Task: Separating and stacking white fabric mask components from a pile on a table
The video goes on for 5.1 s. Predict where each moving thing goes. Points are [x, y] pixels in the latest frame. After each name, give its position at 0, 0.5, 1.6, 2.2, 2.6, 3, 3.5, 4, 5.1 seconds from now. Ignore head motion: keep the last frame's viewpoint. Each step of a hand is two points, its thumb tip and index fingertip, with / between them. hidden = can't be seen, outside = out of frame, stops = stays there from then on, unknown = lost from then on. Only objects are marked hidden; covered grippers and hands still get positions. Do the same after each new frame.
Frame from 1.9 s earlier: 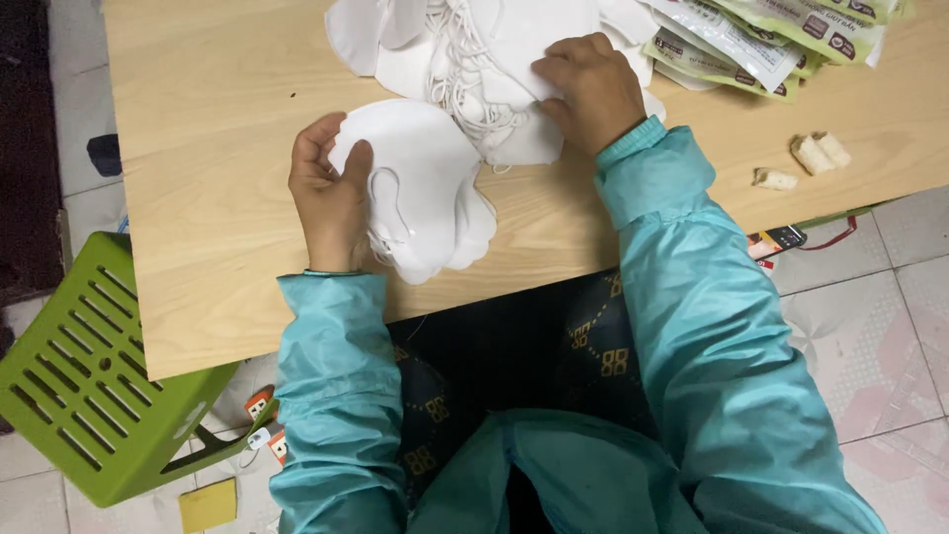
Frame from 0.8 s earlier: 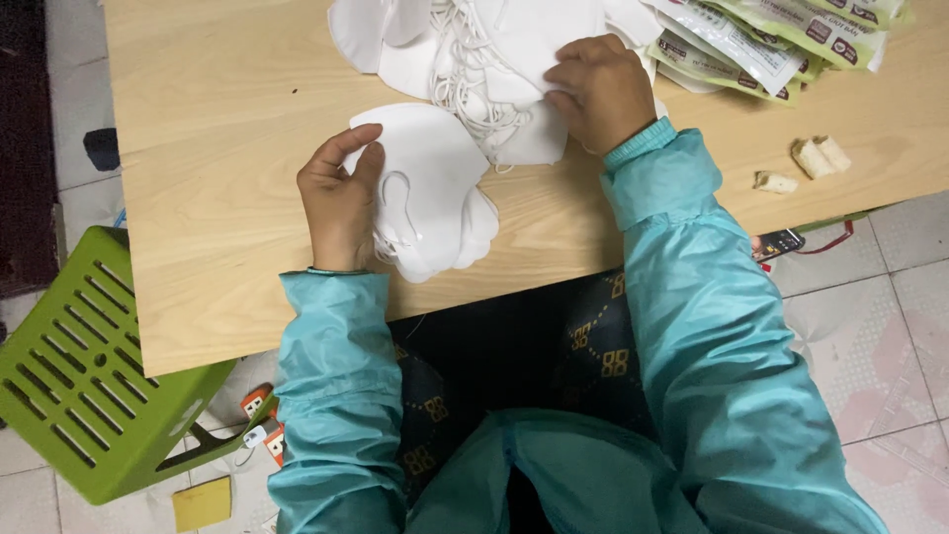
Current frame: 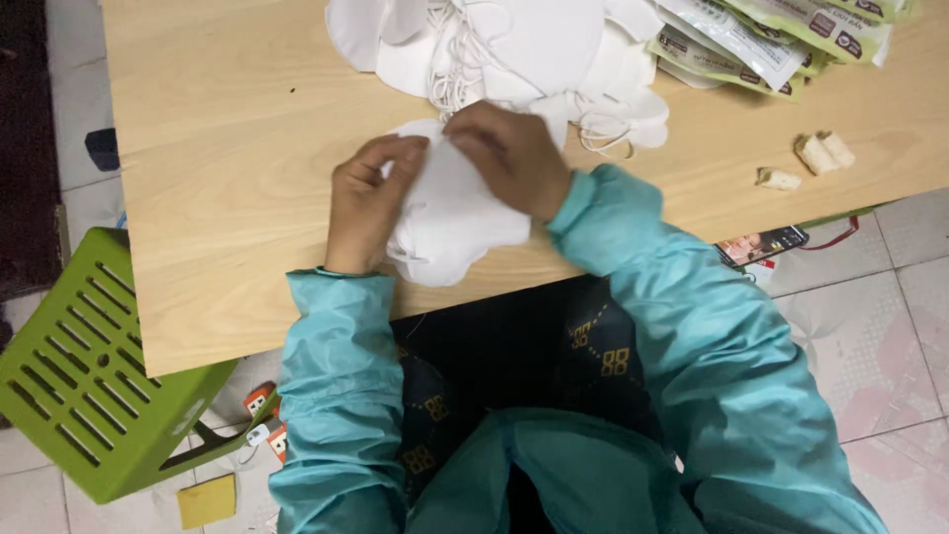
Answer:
stack of white masks: [442, 223] [434, 203] [448, 236] [431, 189] [424, 211] [456, 232] [431, 207] [436, 203] [449, 222]
white fabric mask: [457, 200] [431, 179] hidden hidden hidden hidden hidden hidden hidden
white fabric mask: [541, 44] [533, 44] [462, 214] [439, 169] hidden hidden hidden hidden hidden
white fabric mask: hidden hidden [541, 35] [549, 18] [480, 113] [477, 216] [443, 187] [456, 181] hidden
white fabric mask: hidden hidden hidden hidden hidden hidden [524, 29] [533, 40] [446, 187]
left hand: [420, 154]/[421, 147] [385, 143]/[382, 141] [439, 166]/[432, 155] [386, 142]/[375, 134] [379, 161]/[369, 135] [430, 156]/[430, 144] [387, 154]/[384, 152] [382, 161]/[385, 156] [424, 173]/[403, 160]
right hand: [462, 133]/[452, 129] [545, 108]/[536, 63] [450, 135]/[436, 121] [563, 70]/[570, 62] [481, 72]/[471, 39] [434, 140]/[435, 123] [575, 106]/[549, 51] [555, 101]/[542, 101] [469, 119]/[466, 82]

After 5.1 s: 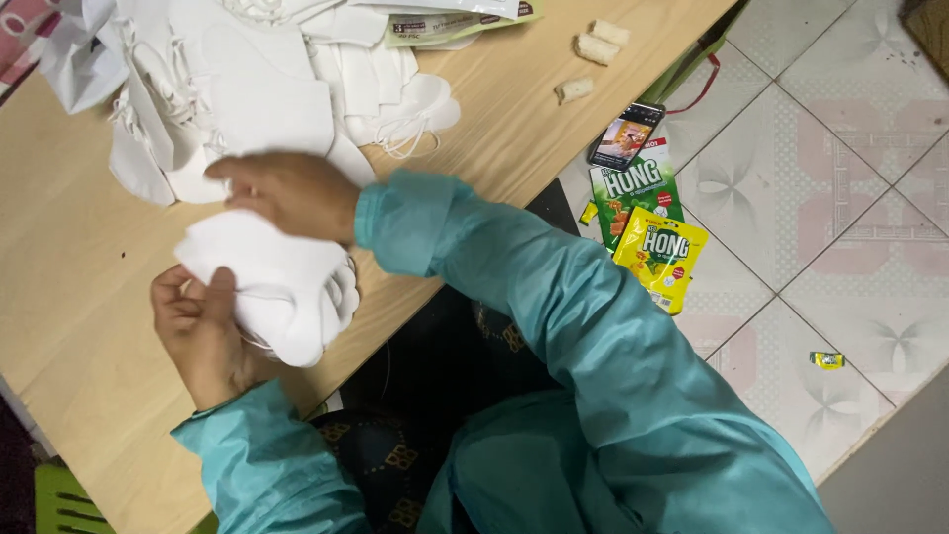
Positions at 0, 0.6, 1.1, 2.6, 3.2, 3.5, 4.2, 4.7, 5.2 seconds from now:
stack of white masks: [282, 297] [281, 290] [261, 287] [251, 287] [247, 288] [247, 288] [239, 302] [246, 291] [249, 291]
white fabric mask: [264, 267] [271, 277] [245, 268] hidden hidden hidden hidden hidden hidden
white fabric mask: [267, 96] [266, 113] [258, 167] [223, 271] [218, 272] [218, 272] hidden hidden hidden
white fabric mask: hidden hidden hidden [243, 102] [254, 114] [257, 109] [239, 222] [225, 272] [232, 276]
white fabric mask: hidden hidden hidden hidden hidden hidden hidden [238, 128] [218, 155]
left hand: [226, 272]/[196, 273] [232, 286]/[173, 247] [205, 285]/[181, 257] [183, 276]/[171, 256] [180, 276]/[168, 258] [180, 277]/[167, 259] [146, 277]/[157, 261] [157, 279]/[153, 272] [166, 282]/[155, 265]
right hand: [233, 204]/[207, 173] [332, 135]/[287, 122] [244, 122]/[208, 71] [303, 80]/[271, 75] [313, 135]/[282, 121] [323, 139]/[281, 117] [221, 143]/[217, 141] [304, 156]/[251, 127] [245, 108]/[226, 105]

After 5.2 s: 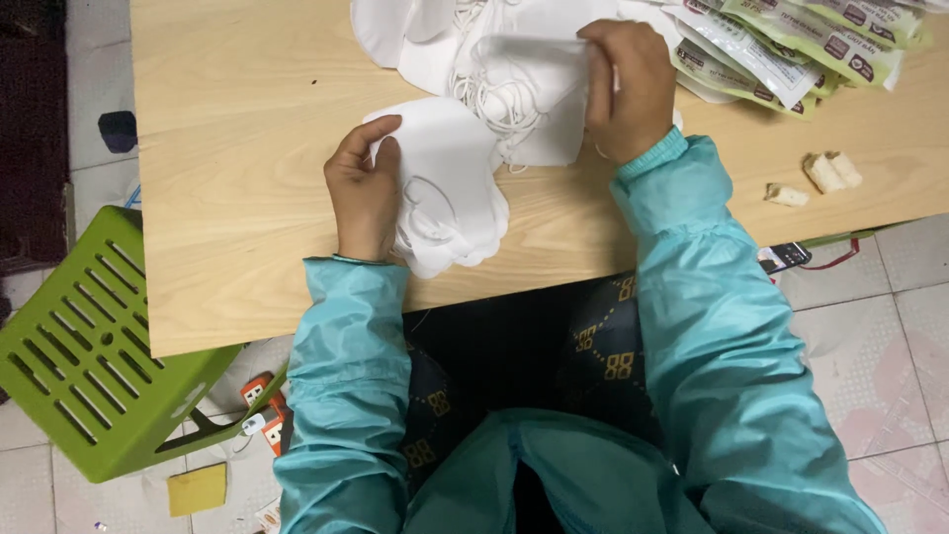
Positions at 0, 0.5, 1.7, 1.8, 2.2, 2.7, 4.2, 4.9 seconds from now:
stack of white masks: [445, 193] [455, 203] [445, 196] [445, 194] [458, 208] [439, 194] [390, 139] [379, 142]
white fabric mask: [537, 71] [458, 179] [443, 178] [443, 178] hidden hidden hidden hidden
white fabric mask: hidden [550, 41] [586, 24] [577, 36] [463, 184] [436, 177] [386, 130] hidden
left hand: [390, 141]/[397, 121] [416, 132]/[427, 139] [392, 139]/[401, 122] [393, 134]/[402, 122] [434, 144]/[434, 140] [395, 141]/[392, 144] [376, 119]/[274, 68] [478, 146]/[467, 125]
right hand: [598, 50]/[582, 38] [490, 117]/[481, 109] [638, 3]/outside [648, 3]/[639, 5] [484, 127]/[481, 120] [544, 59]/[589, 3] [566, 89]/[588, 60] [537, 125]/[538, 118]

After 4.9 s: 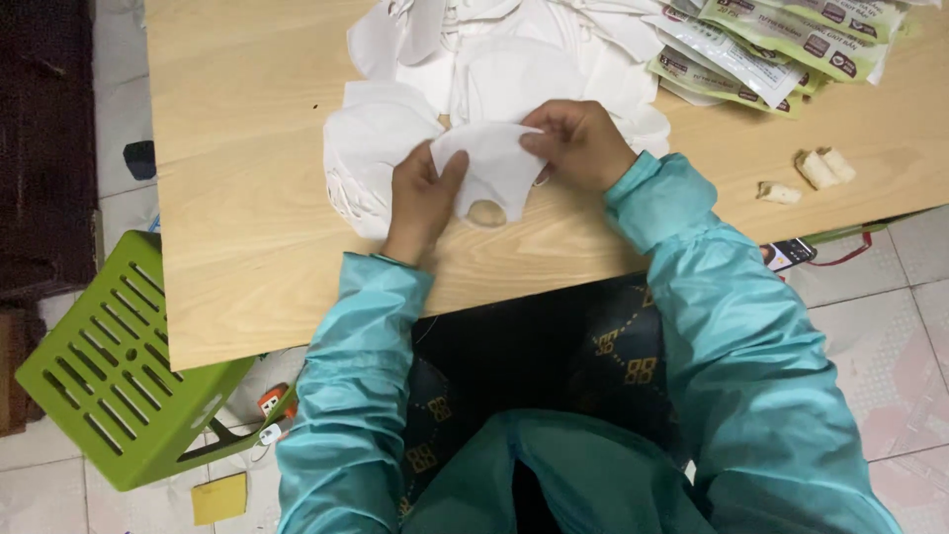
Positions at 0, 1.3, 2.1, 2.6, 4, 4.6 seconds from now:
small bunch of white masks: [488, 168] [496, 166] [502, 164] [499, 171] [509, 188] [510, 194]
white fabric mask: [516, 77] [514, 79] [499, 132] [500, 138] hidden hidden
left hand: [468, 154]/[458, 135] [470, 160]/[431, 110] [476, 160]/[474, 148] [478, 164]/[472, 159] [489, 179]/[461, 128] [490, 184]/[484, 171]
right hand: [525, 131]/[526, 125] [554, 92]/[570, 57] [543, 151]/[537, 142] [545, 93]/[547, 86] [541, 94]/[551, 58] [549, 99]/[549, 63]

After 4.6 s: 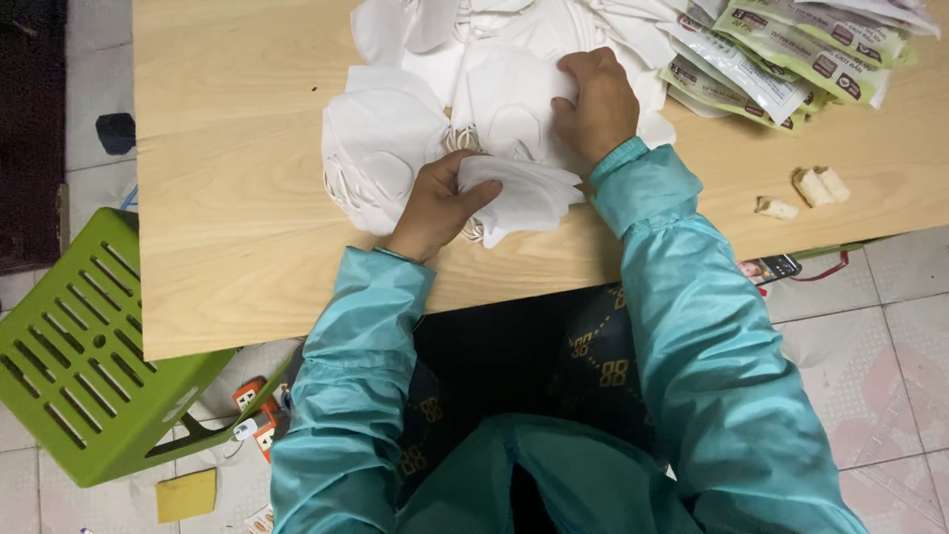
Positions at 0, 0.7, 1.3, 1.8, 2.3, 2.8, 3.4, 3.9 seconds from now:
small bunch of white masks: [519, 196] [505, 175] [528, 223] [525, 224] [532, 222] [520, 216] [520, 229] [520, 225]
white fabric mask: [512, 96] [515, 151] hidden hidden hidden hidden hidden hidden
white fabric mask: hidden [504, 91] [498, 98] [499, 104] [527, 131] [531, 190] [513, 196] hidden
left hand: [500, 184]/[495, 171] [484, 166]/[479, 142] [515, 212]/[500, 143] [508, 213]/[504, 184] [508, 217]/[494, 185] [491, 206]/[483, 188] [498, 216]/[489, 204] [492, 213]/[466, 181]
right hand: [559, 103]/[561, 66] [543, 136]/[559, 125] [528, 125]/[540, 87] [538, 116]/[541, 98] [573, 130]/[579, 125] [578, 202]/[584, 188] [550, 210]/[537, 200] [533, 128]/[557, 103]

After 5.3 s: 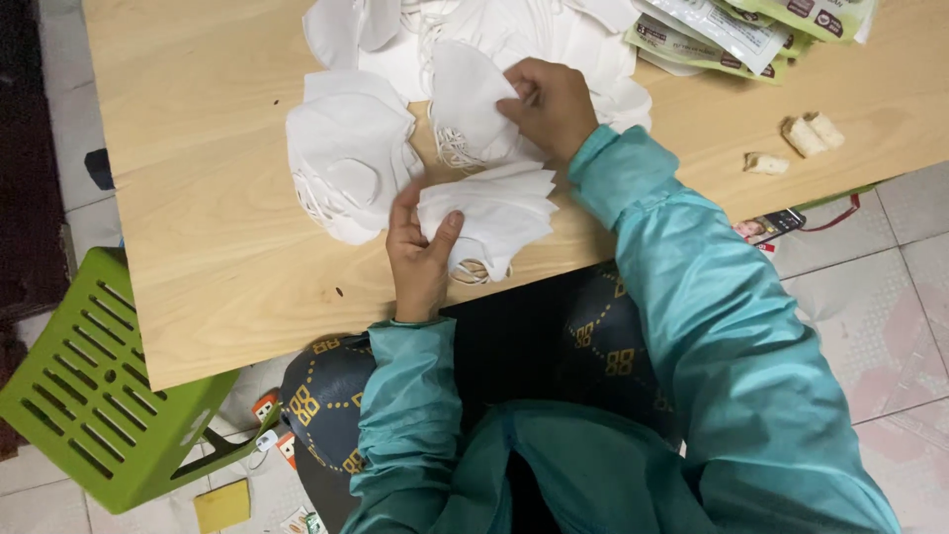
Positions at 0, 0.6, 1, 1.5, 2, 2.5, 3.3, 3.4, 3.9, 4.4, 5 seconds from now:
stack of white masks: [348, 156] [348, 156] [348, 156] [348, 156] [348, 156] [348, 156] [348, 156] [348, 156] [348, 156] [348, 156] [357, 179]
small bunch of white masks: [489, 217] [490, 216] [489, 221] [496, 214] [536, 195] [525, 193] [488, 192] [447, 168] [347, 136] [352, 139] [359, 170]
white fabric mask: [474, 104] [486, 179] hidden hidden hidden hidden hidden hidden hidden hidden hidden
white fabric mask: hidden [509, 111] [504, 111] [513, 116] [517, 152] [520, 148] hidden hidden hidden hidden hidden
white fabric mask: hidden hidden hidden hidden hidden hidden [513, 84] [513, 84] [498, 109] [488, 141] [375, 147]
left hand: [457, 214]/[419, 180] [464, 218]/[452, 210] [455, 218]/[422, 192] [466, 211]/[446, 197] [511, 195]/[500, 179] [504, 196]/[486, 183] [455, 185]/[439, 178] [416, 170]/[386, 164] [305, 131]/[254, 127] [312, 135]/[269, 113] [313, 117]/[344, 131]
right hand: [500, 106]/[505, 86] [542, 162]/[529, 148] [533, 120]/[547, 93] [534, 105]/[546, 94] [542, 144]/[542, 142] [540, 130]/[542, 128] [534, 102]/[534, 93] [526, 99]/[550, 51] [525, 114]/[542, 77] [512, 114]/[513, 99] [391, 109]/[382, 97]

